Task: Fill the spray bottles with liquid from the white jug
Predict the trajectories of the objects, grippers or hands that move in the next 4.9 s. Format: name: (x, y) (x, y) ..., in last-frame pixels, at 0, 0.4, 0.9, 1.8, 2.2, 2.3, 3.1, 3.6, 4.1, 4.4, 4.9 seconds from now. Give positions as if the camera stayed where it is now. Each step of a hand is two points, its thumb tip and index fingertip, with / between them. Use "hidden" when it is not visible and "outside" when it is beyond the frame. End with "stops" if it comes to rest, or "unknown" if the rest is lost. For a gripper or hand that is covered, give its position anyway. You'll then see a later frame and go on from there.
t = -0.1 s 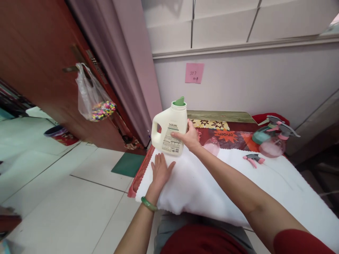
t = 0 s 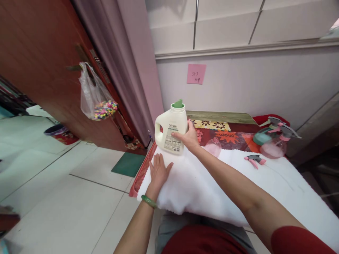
white jug with green spout: (172, 131) (167, 135) stops
pink translucent bottle: (213, 147) (213, 147) (213, 147) (210, 144) (210, 153) (210, 155) (207, 156) (209, 158) (208, 159) (208, 159) (214, 159)
pink and grey spray head with tube: (255, 159) (255, 159) (255, 159) (255, 153) (302, 114) (300, 113) (263, 125) (230, 142) (231, 144) (229, 144) (233, 143)
left hand: (172, 162)/(162, 154) (167, 161)/(160, 155) (169, 160)/(166, 156) (208, 144)/(204, 141) (206, 154)/(209, 152) (205, 154)/(210, 153) (199, 150)/(210, 152) (197, 150)/(214, 155) (195, 150)/(215, 156) (196, 150)/(215, 156) (211, 159)/(209, 153)
right hand: (172, 133)/(182, 122) (166, 140)/(176, 127) (231, 154)/(228, 153) (262, 156)/(264, 159) (282, 115)/(277, 115) (278, 110)/(273, 110) (245, 125)/(243, 122) (221, 145)/(217, 143) (221, 146)/(218, 145) (219, 146)/(218, 147) (222, 144)/(224, 145)

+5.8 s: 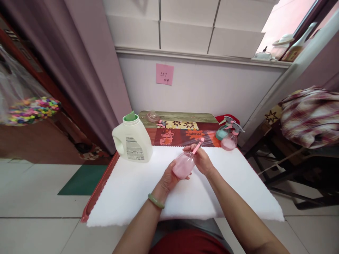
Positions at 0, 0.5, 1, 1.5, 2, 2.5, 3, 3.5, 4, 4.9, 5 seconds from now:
pink translucent bottle: (183, 165) (181, 164) (182, 164) (184, 162) (184, 161) (183, 162) (197, 160) (236, 150) (237, 152) stops
pink and grey spray head with tube: (198, 145) (195, 143) (195, 143) (198, 140) (199, 140) (198, 141) (212, 143) (247, 137) (244, 142) stops
left hand: (175, 159)/(186, 157) (170, 156)/(188, 162) (174, 158)/(185, 159) (188, 172)/(175, 155) (175, 157)/(185, 157) (181, 165)/(181, 156) (182, 162)/(186, 159) (187, 162)/(188, 162) (185, 156)/(185, 159) (177, 146)/(175, 149) (177, 146)/(175, 149)
right hand: (193, 147)/(192, 150) (192, 145)/(187, 146) (193, 144)/(187, 147) (195, 143)/(191, 148) (194, 143)/(191, 145) (191, 146)/(191, 143) (196, 159)/(200, 155) (231, 150)/(242, 145) (239, 156)/(257, 152) (162, 129)/(166, 124) (159, 128)/(163, 123)

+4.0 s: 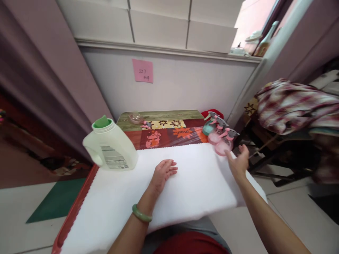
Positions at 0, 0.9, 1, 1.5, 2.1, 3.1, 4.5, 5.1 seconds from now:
pink translucent bottle: (136, 119) (136, 119) (136, 119) (136, 116) (169, 148) (179, 181) (160, 152) (167, 147)
pink and grey spray head with tube: (146, 125) (146, 125) (145, 126) (150, 122) (189, 130) (202, 146) hidden (198, 142)
left hand: (171, 159)/(172, 162) (163, 148)/(162, 152) (164, 148)/(163, 152) (164, 148)/(163, 152) (167, 152)/(163, 146) (175, 183)/(170, 167) (167, 158)/(154, 146) (174, 155)/(161, 142)
right hand: (225, 150)/(241, 144) (147, 131)/(151, 126) (144, 131)/(148, 125) (151, 123)/(152, 125) (188, 128)/(189, 121) (192, 151)/(186, 157) unknown

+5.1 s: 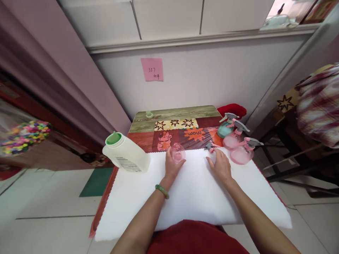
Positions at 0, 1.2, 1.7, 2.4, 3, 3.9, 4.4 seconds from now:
white jug with green spout: (126, 155) (130, 159) (134, 177) (138, 189) (130, 188) (122, 182) (134, 172)
left hand: (185, 160)/(171, 147) (119, 155)/(116, 151) (111, 174)/(109, 174) (104, 199)/(87, 183) (119, 224)/(122, 192) (118, 202)/(107, 183) (130, 193)/(124, 186)
right hand: (208, 157)/(212, 149) (189, 187)/(187, 183) (176, 191)/(177, 177) (161, 182)/(161, 166) (158, 178)/(157, 162) (169, 171)/(168, 154) (174, 165)/(172, 152)

